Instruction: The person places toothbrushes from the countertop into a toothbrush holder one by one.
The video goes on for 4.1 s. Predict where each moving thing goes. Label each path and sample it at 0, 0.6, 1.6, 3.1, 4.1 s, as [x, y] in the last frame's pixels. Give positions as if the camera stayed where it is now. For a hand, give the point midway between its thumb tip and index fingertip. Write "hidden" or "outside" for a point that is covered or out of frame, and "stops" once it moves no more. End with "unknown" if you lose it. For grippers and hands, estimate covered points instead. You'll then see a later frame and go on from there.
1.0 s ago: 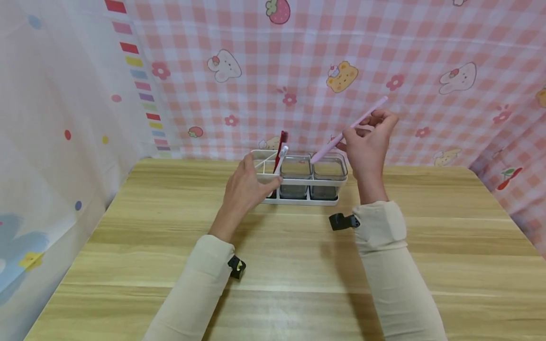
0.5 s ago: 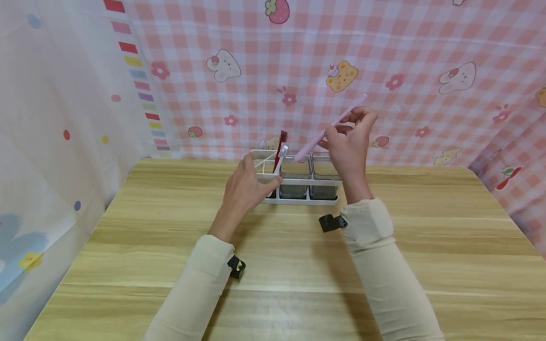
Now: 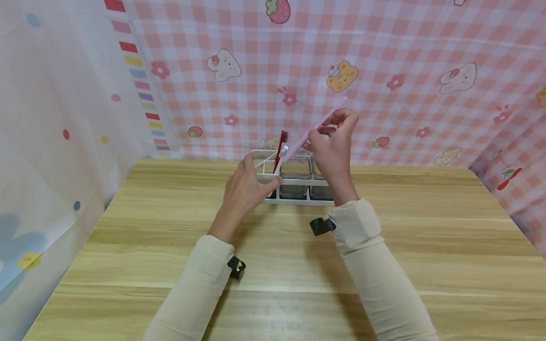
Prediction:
pink toothbrush: [314, 131] [306, 137] [301, 139] [293, 145] [287, 150]
right hand: [319, 125] [309, 131] [302, 134] [292, 140] [287, 144]

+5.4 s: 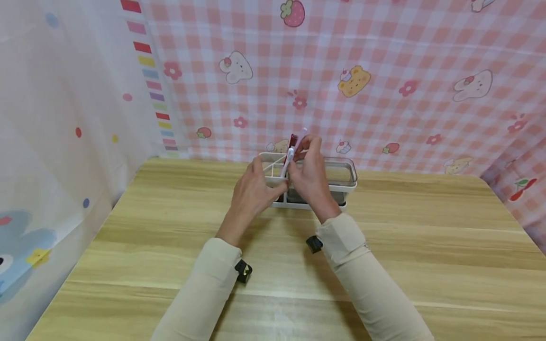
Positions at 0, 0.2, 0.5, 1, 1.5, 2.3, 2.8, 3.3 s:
pink toothbrush: [293, 159] [292, 161] [291, 161] [291, 162] [288, 164] stops
right hand: [291, 152] [291, 152] [291, 154] [290, 156] [288, 157] [288, 159] [287, 160] [287, 165]

